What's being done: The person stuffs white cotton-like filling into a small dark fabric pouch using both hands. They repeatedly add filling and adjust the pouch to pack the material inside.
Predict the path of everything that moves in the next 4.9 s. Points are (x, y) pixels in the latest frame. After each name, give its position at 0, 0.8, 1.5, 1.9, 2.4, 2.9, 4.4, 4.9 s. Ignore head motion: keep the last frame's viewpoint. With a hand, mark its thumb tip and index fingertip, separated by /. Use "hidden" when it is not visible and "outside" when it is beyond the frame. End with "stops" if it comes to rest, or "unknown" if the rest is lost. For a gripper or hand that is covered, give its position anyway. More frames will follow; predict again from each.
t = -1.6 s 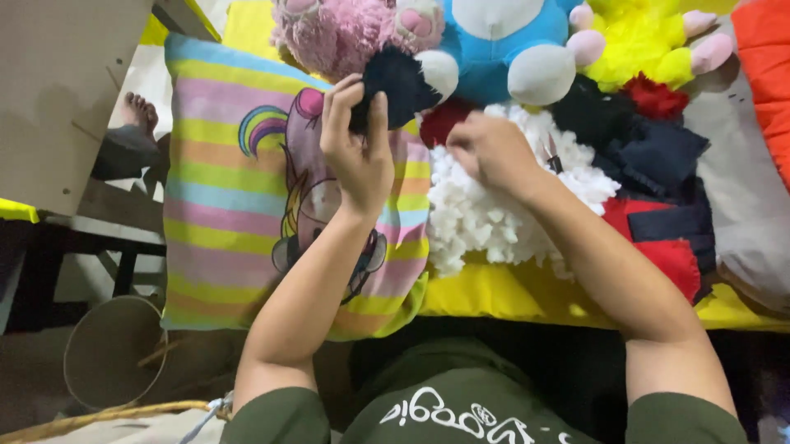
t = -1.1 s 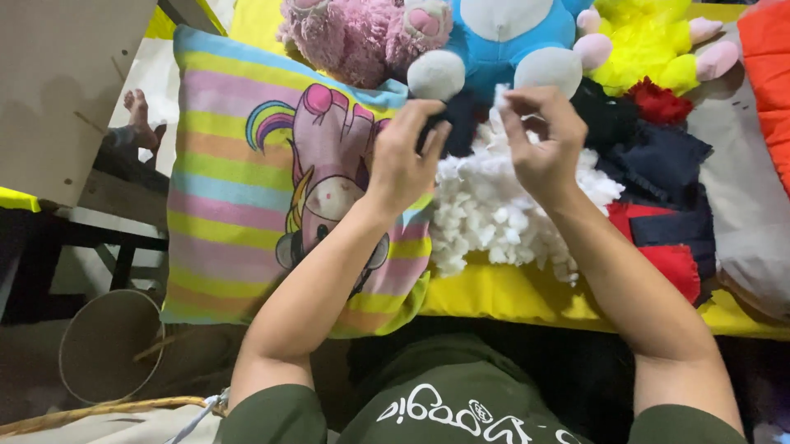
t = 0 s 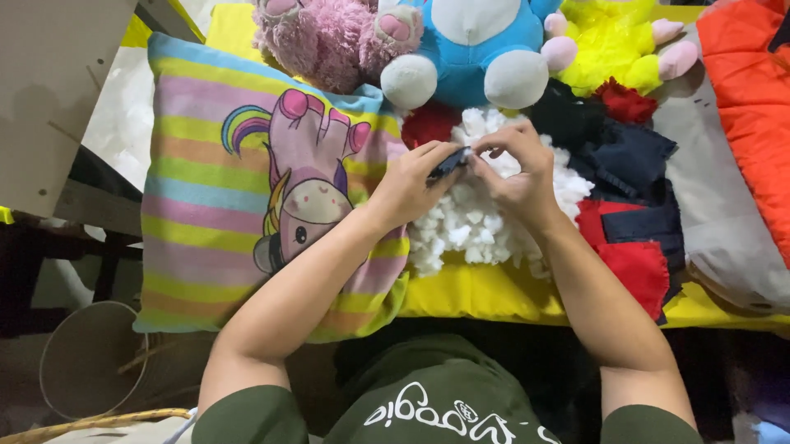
left hand: (457, 173)/(465, 149) (460, 172)/(463, 157) (455, 175)/(462, 154) (449, 188)/(465, 152) (448, 182)/(465, 153) (446, 172)/(460, 152) stops

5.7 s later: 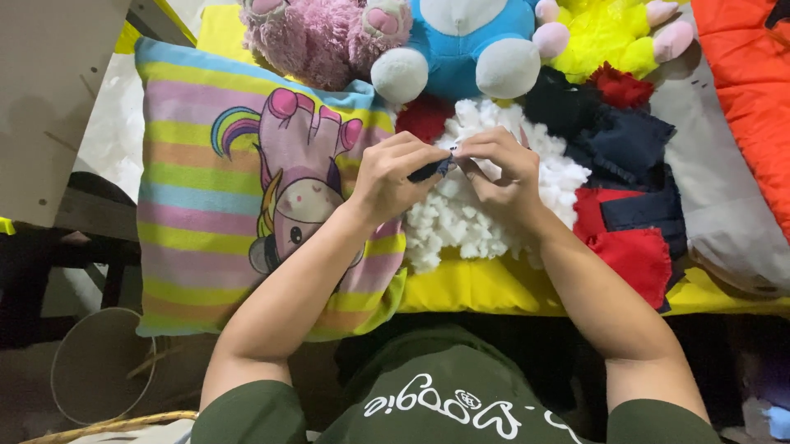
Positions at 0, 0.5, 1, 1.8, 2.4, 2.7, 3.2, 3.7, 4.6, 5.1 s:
small dark fabric pouch: (431, 169) (432, 169) (428, 167) (439, 167) (440, 170) (438, 171) (435, 174) (448, 160) (447, 174) (452, 179)
left hand: (438, 165)/(447, 156) (437, 167)/(449, 155) (437, 162)/(448, 154) (443, 146)/(434, 163) (444, 149)/(423, 171) (440, 146)/(422, 167) (440, 147)/(423, 165) (446, 157)/(441, 145) (433, 155)/(449, 149) (438, 154)/(450, 151)
right hand: (457, 154)/(456, 157) (456, 157)/(456, 157) (443, 170)/(442, 161) (452, 170)/(453, 160) (460, 166)/(451, 161) (458, 166)/(449, 160) (452, 169)/(444, 166) (479, 152)/(467, 147) (467, 160)/(450, 159) (476, 164)/(453, 167)

